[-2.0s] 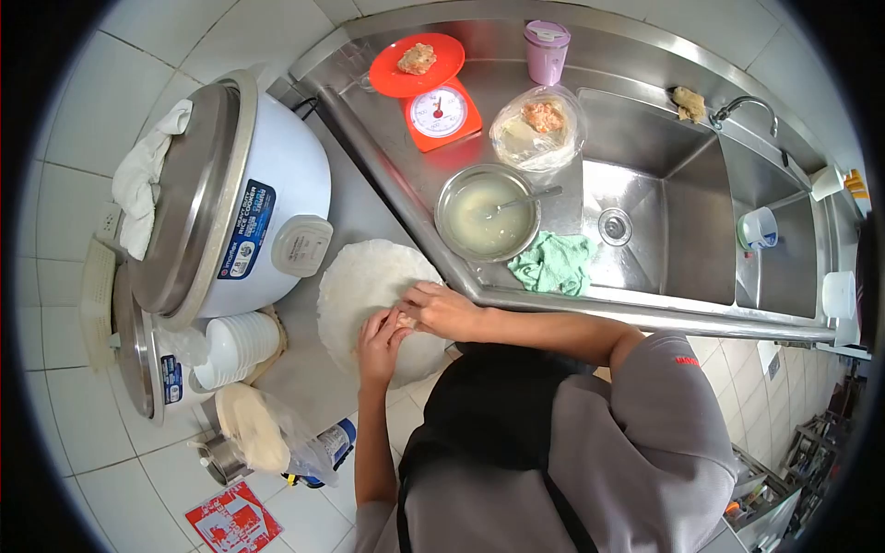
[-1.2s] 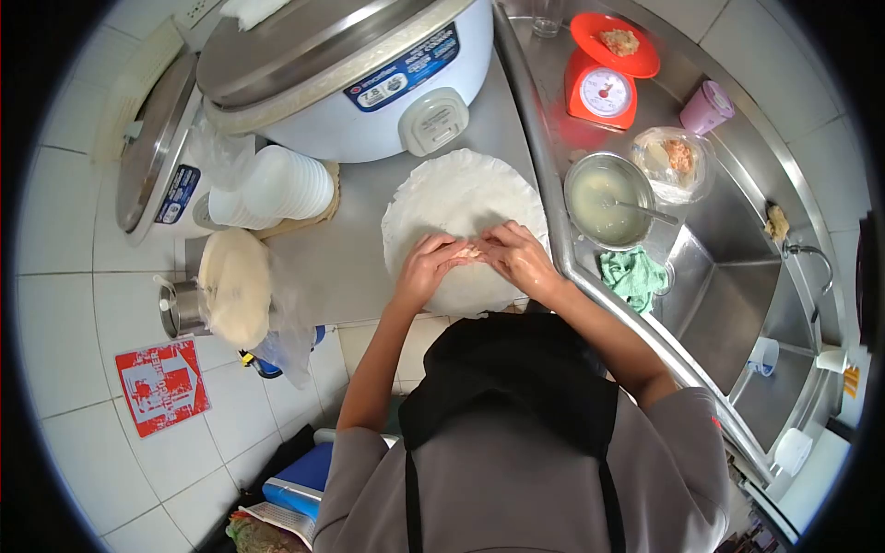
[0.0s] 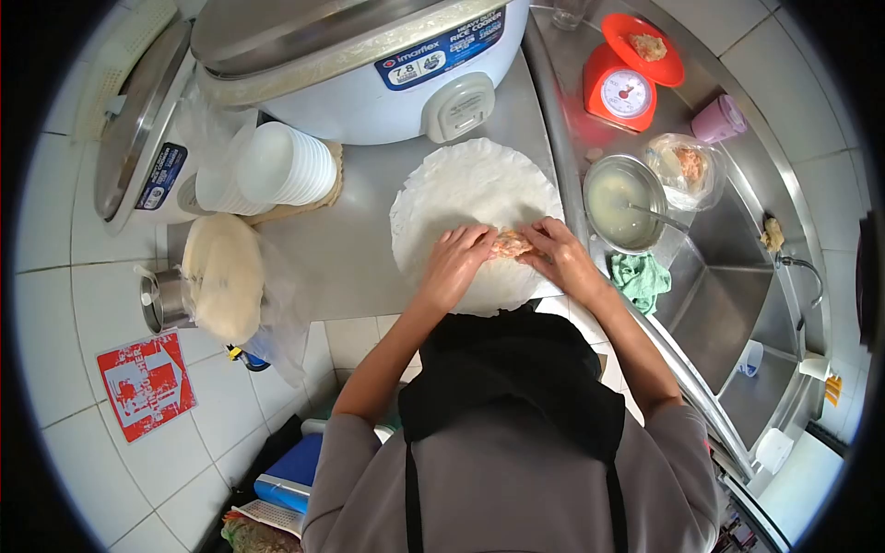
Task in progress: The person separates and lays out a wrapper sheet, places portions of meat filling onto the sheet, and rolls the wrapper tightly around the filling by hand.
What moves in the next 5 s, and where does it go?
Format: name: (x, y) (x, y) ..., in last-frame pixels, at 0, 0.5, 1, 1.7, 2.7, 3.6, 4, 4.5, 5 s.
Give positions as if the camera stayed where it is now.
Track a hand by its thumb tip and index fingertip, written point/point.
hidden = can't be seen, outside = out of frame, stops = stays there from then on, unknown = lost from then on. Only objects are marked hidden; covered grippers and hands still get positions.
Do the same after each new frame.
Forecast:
portion of pink meat filling: (505, 245) (486, 250) (483, 248) (483, 247) (483, 247) (499, 246) (483, 251) stops
left hand: (490, 257)/(494, 233) (521, 260)/(528, 232) (468, 265)/(467, 237) (425, 266)/(418, 251) (435, 269)/(426, 229) (496, 260)/(496, 235) (515, 261)/(515, 239) (531, 263)/(531, 232) (538, 268)/(541, 235)
right hand: (525, 261)/(521, 229) (541, 248)/(534, 233) (505, 256)/(496, 233) (445, 258)/(443, 235) (435, 266)/(431, 242) (518, 261)/(511, 234) (529, 263)/(520, 240) (544, 255)/(540, 233) (558, 245)/(553, 235)

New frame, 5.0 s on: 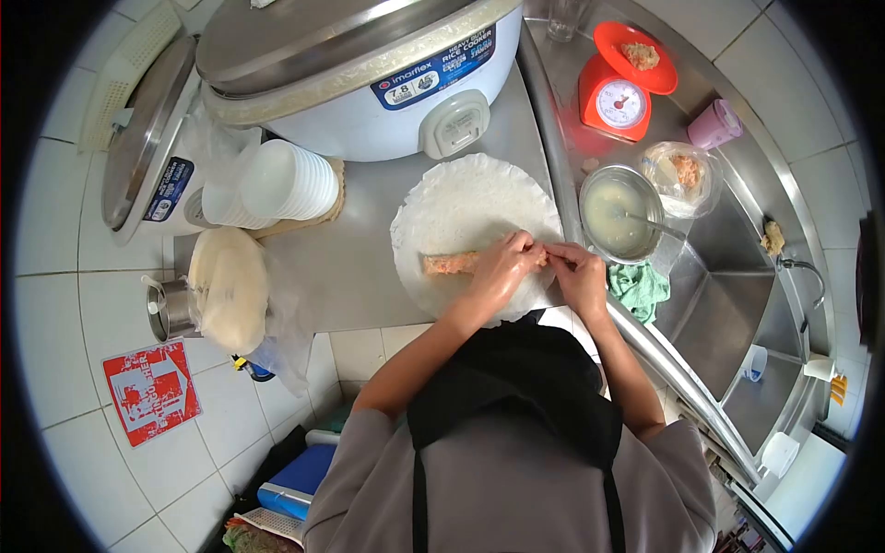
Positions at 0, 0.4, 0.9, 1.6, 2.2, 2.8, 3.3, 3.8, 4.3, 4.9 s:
left hand: (535, 280)/(538, 247) (517, 278)/(514, 240) (515, 277)/(517, 247) (476, 276)/(475, 253) (453, 281)/(454, 254) (417, 279)/(411, 257) (412, 282)/(399, 247) (452, 283)/(448, 252) (514, 275)/(513, 250) (528, 275)/(525, 248)
right hand: (555, 256)/(550, 247) (539, 256)/(524, 241) (544, 268)/(541, 250) (556, 267)/(547, 247) (478, 277)/(475, 259) (443, 280)/(445, 264) (430, 280)/(432, 264) (509, 273)/(506, 244) (528, 275)/(522, 249) (549, 268)/(546, 251)

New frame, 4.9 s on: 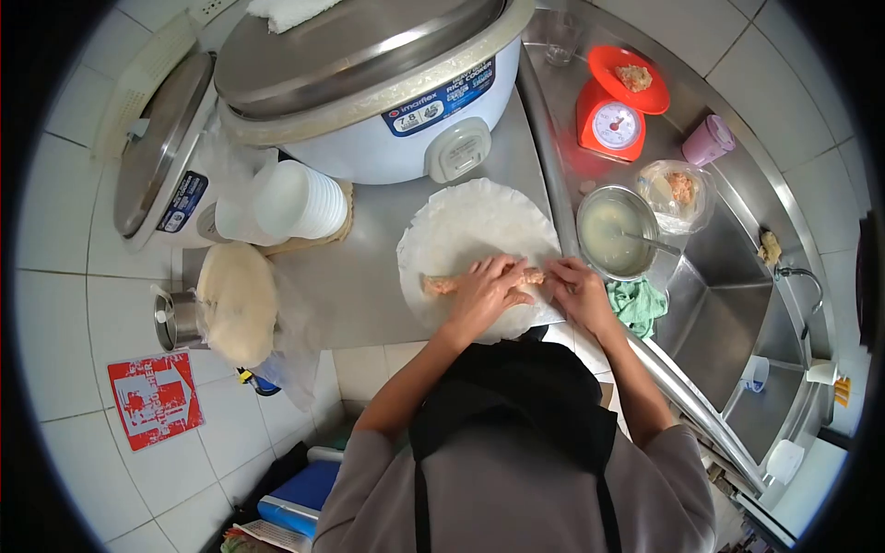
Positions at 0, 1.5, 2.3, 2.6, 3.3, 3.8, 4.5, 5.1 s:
round white wrapper sheet: (478, 253) (477, 234) (485, 244) (486, 247) (491, 247) (484, 249) (492, 249) (484, 244)
left hand: (528, 293)/(525, 267) (469, 284)/(464, 257) (497, 201)/(500, 202) (497, 201)/(500, 202) (496, 204)/(501, 201) (498, 208)/(503, 201) (498, 206)/(503, 202) (416, 258)/(431, 240)
right hand: (547, 285)/(545, 270) (508, 280)/(508, 254) (493, 284)/(492, 262) (449, 293)/(449, 272) (530, 294)/(527, 275) (478, 291)/(477, 273) (425, 287)/(426, 272) (427, 292)/(427, 272)

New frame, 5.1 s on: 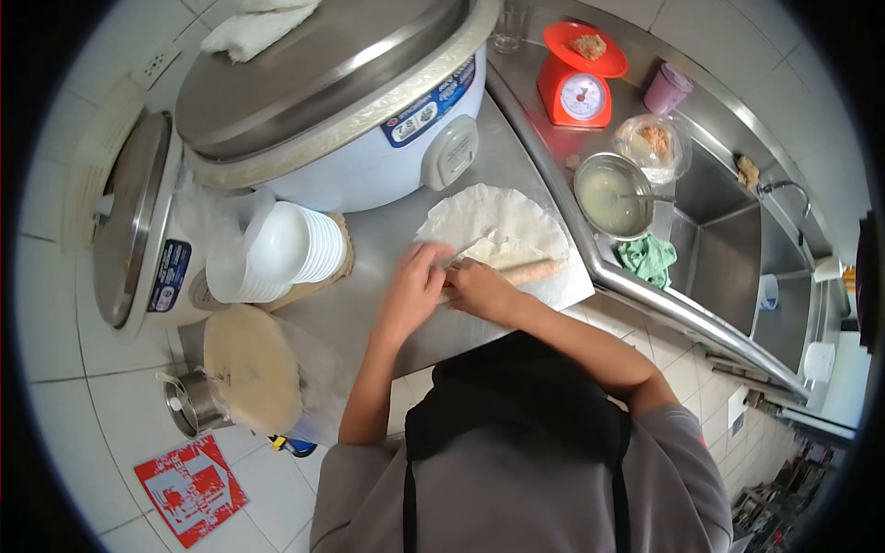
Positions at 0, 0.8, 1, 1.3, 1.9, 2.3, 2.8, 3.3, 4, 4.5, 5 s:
round white wrapper sheet: (494, 241) (483, 253) (484, 254) (484, 258) (488, 253) (488, 252) (487, 252) (490, 251) (491, 253) (493, 252) (500, 253)
left hand: (437, 270)/(448, 249) (514, 300)/(506, 273) (518, 301)/(512, 279) (515, 304)/(510, 283) (515, 302)/(511, 283) (515, 304)/(508, 288) (515, 303)/(510, 284) (512, 305)/(507, 289) (479, 313)/(474, 291) (465, 316)/(456, 289) (457, 316)/(448, 295)
right hand: (453, 304)/(447, 283) (482, 229)/(479, 217) (477, 227)/(474, 214) (479, 225)/(481, 210) (544, 292)/(540, 279) (529, 298)/(525, 284) (555, 296)/(553, 281) (535, 297)/(533, 286) (493, 305)/(489, 292) (469, 309)/(466, 288) (522, 306)/(524, 286)

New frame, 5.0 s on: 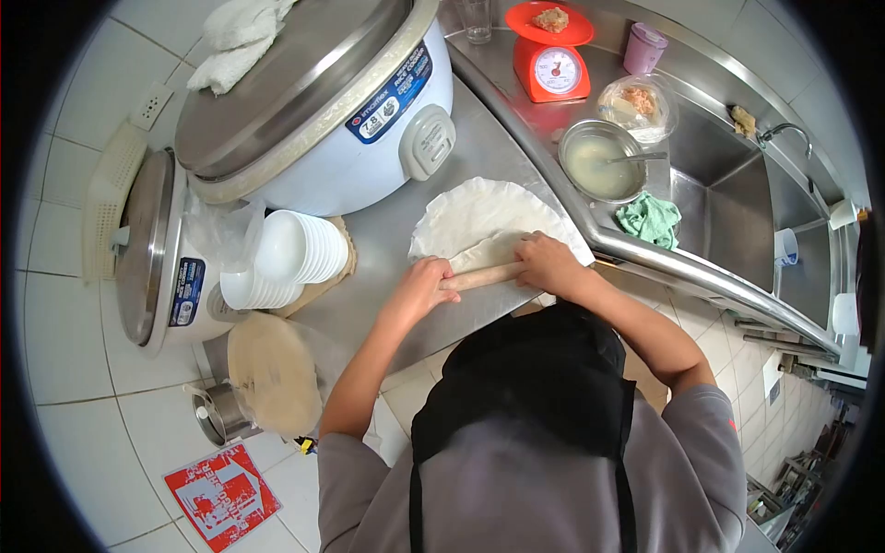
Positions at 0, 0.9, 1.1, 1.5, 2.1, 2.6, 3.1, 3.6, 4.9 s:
left hand: (457, 299)/(446, 279) (474, 295)/(461, 271) (485, 291)/(482, 271) (474, 297)/(468, 278) (453, 302)/(448, 280) (479, 285)/(481, 260) (477, 272)/(481, 241) (484, 261)/(484, 230) (491, 251)/(492, 225)
right hand: (522, 283)/(522, 262) (512, 294)/(507, 276) (494, 290)/(491, 269) (508, 290)/(507, 269) (504, 292)/(499, 278) (503, 285)/(498, 270) (504, 268)/(493, 252) (501, 251)/(491, 234) (617, 176)/(619, 168)

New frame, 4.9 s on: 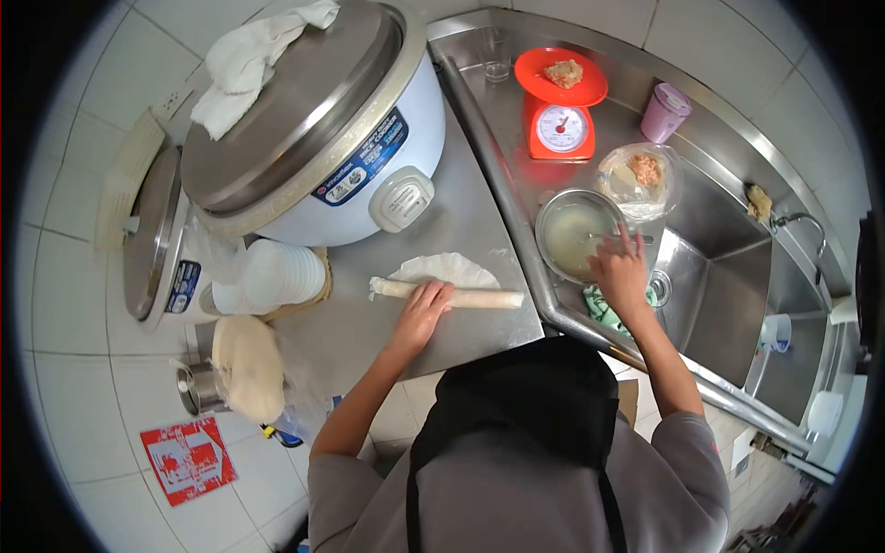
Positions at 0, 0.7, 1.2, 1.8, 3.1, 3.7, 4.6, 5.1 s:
round white wrapper sheet: (448, 285) (438, 301) (436, 302) (436, 302) (437, 302) (429, 309) (434, 311) (436, 302)
metal spoon: (615, 236) (615, 236) (601, 242) (575, 250) (591, 236) hidden hidden hidden
left hand: (447, 309)/(451, 286) (443, 324)/(446, 302) stops
right hand: (590, 258)/(596, 248) (478, 293)/(462, 270) (588, 248)/(591, 235) (533, 231)/(527, 229) (597, 230)/(587, 221) (437, 287)/(410, 279) (407, 303)/(389, 299) (521, 293)/(495, 273)

